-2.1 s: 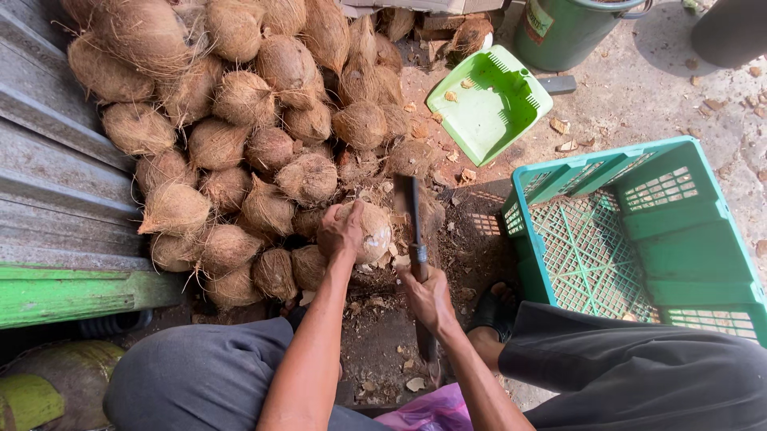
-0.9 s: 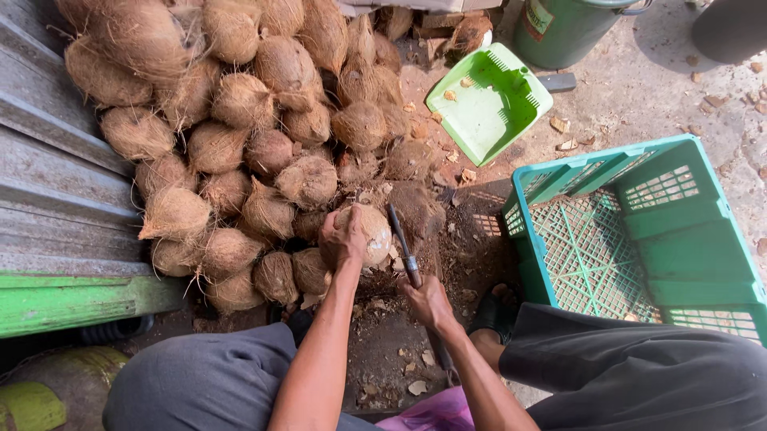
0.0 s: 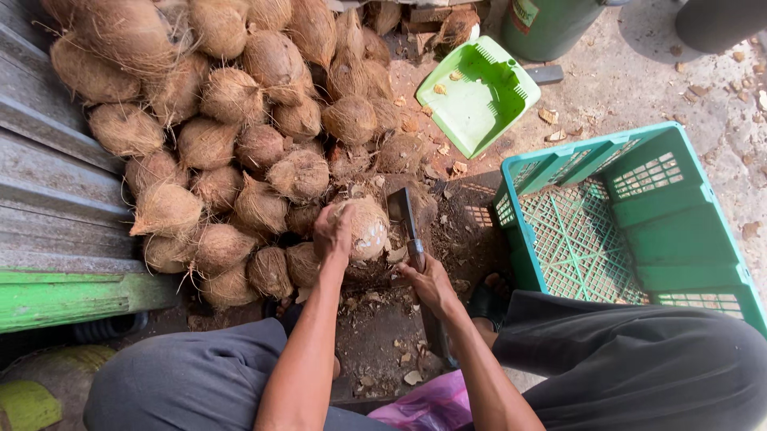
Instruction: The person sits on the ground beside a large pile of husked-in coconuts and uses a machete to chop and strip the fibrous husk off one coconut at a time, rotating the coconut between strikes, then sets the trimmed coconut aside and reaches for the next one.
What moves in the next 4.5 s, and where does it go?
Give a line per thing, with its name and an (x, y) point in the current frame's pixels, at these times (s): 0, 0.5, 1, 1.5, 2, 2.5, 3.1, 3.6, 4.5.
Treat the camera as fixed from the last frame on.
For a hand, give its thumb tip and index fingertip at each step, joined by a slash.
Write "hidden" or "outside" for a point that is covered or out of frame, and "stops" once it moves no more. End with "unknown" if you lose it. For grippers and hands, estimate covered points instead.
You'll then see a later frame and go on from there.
machete: (415, 245) (408, 237) (421, 229) (428, 226) (408, 245) (406, 249) (415, 245) (442, 225) (447, 238)
right hand: (399, 261)/(406, 267) (395, 256)/(413, 274) (405, 252)/(421, 269) (412, 253)/(416, 267) (400, 262)/(406, 276) (402, 264)/(402, 275) (399, 264)/(409, 277) (419, 251)/(433, 273) (413, 255)/(417, 275)

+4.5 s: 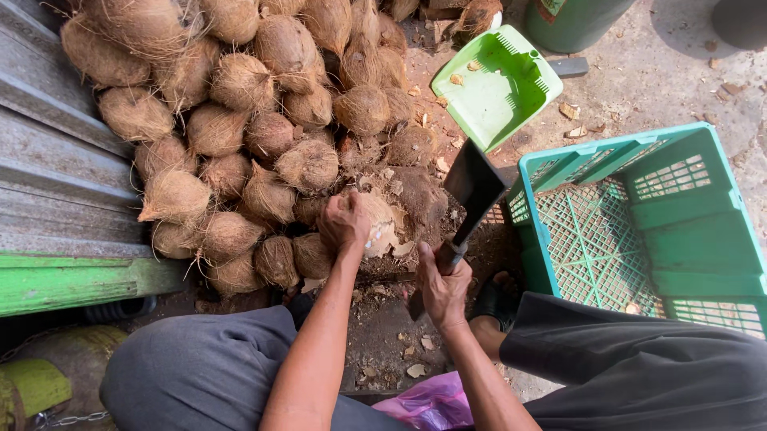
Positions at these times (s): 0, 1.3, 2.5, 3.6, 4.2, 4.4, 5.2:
partly shelled coconut: (367, 223) (363, 221) (358, 228) (369, 221) (367, 222) (367, 222) (351, 224)
machete: (457, 235) (408, 247) (405, 246) (432, 246) (419, 240) (407, 250) (402, 246)
left hand: (354, 192)/(351, 211) (355, 184)/(331, 192) (344, 193)/(334, 209) (366, 186)/(350, 197) (363, 186)/(349, 199) (365, 189)/(350, 201) (333, 193)/(330, 213)
right hand: (421, 251)/(424, 270) (391, 259)/(408, 280) (392, 268)/(406, 275) (409, 253)/(415, 275) (401, 258)/(409, 276) (401, 263)/(408, 282) (385, 269)/(402, 282)

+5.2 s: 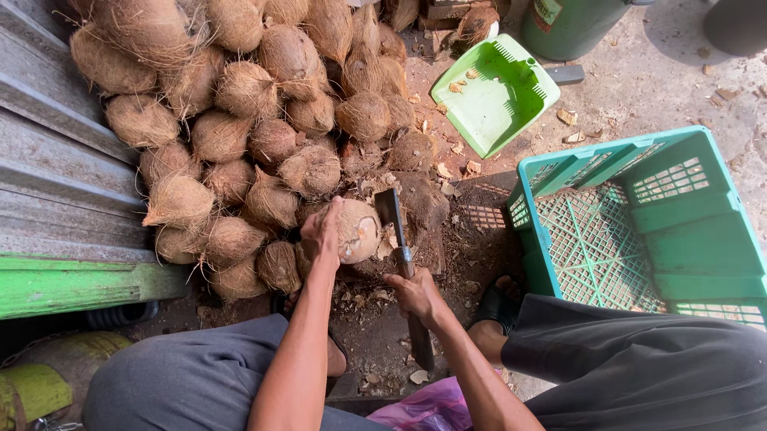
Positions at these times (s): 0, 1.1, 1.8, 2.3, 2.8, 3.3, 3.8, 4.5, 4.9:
machete: (403, 253) (412, 249) (410, 245) (421, 239) (430, 233) (440, 237) (410, 255) (432, 241) (414, 252)
left hand: (334, 201)/(332, 221) (363, 194)/(346, 208) (347, 199)/(329, 206) (374, 207)/(340, 206) (357, 196)/(344, 220) (359, 197)/(345, 215) (360, 197)/(345, 219) (360, 196)/(347, 218) (353, 191)/(341, 213)
right hand: (386, 276)/(403, 288) (401, 270)/(400, 278) (401, 266)/(403, 276) (407, 259)/(422, 275) (409, 259)/(418, 281) (415, 251)/(421, 277) (400, 276)/(401, 289) (411, 259)/(420, 276) (400, 267)/(416, 289)

